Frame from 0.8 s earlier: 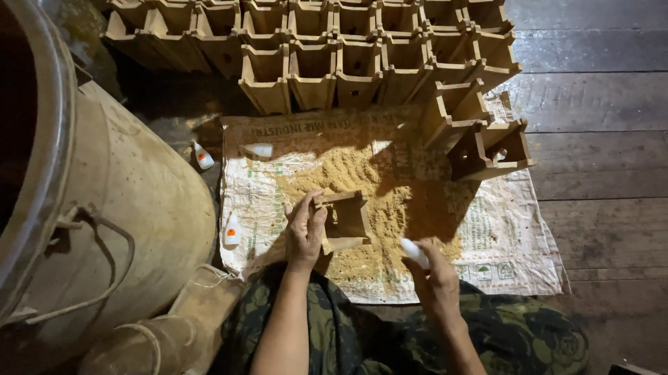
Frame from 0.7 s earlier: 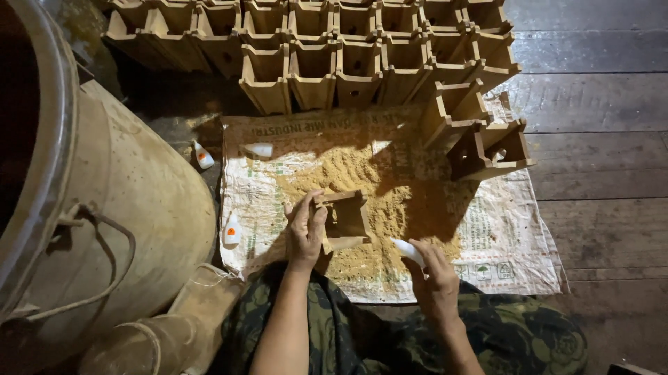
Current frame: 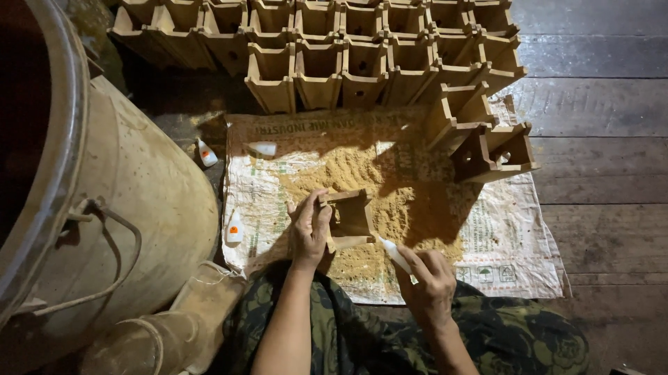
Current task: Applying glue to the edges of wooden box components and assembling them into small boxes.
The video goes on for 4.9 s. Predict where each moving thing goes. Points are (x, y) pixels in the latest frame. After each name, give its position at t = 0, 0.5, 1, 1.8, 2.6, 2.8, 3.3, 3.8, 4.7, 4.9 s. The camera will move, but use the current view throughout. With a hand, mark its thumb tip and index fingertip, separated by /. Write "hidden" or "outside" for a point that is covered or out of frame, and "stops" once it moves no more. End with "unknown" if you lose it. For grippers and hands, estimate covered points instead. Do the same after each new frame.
small white glue bottle: (398, 256) (396, 257) (392, 257) (406, 249) (387, 214) (386, 214) (396, 213) (363, 221) (359, 211) (357, 212)
left hand: (326, 209)/(327, 194) (327, 209)/(327, 194) (328, 209)/(329, 195) (327, 208)/(329, 193) (330, 209)/(327, 194) (330, 208)/(327, 194) (332, 208)/(329, 193) (347, 212)/(342, 195) stops
right hand: (395, 258)/(399, 245) (392, 258)/(395, 248) (394, 257)/(392, 249) (404, 251)/(410, 240) (385, 215)/(388, 206) (385, 215)/(386, 207) (394, 213)/(398, 208) (363, 225)/(366, 215) (366, 217)/(363, 209) (367, 218)/(362, 209)

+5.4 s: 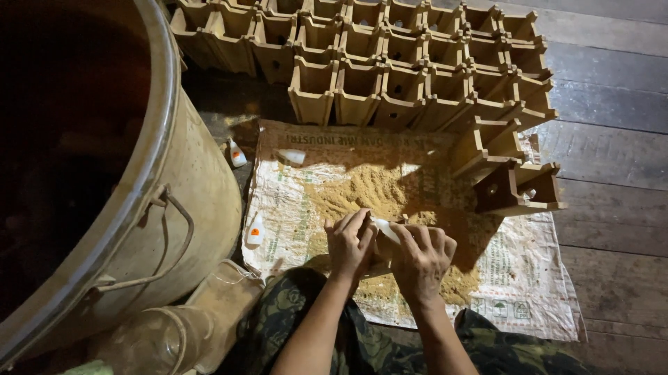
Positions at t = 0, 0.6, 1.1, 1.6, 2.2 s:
small white glue bottle: (387, 230) (400, 232) (413, 250) (410, 284) (425, 280)
small open wooden box: (378, 245) (382, 244) (383, 247) (389, 253) (389, 252)
right hand: (393, 236)/(391, 229) (407, 240)/(405, 229) (408, 256)/(419, 242) (407, 288)/(414, 275) (420, 284)/(428, 272)

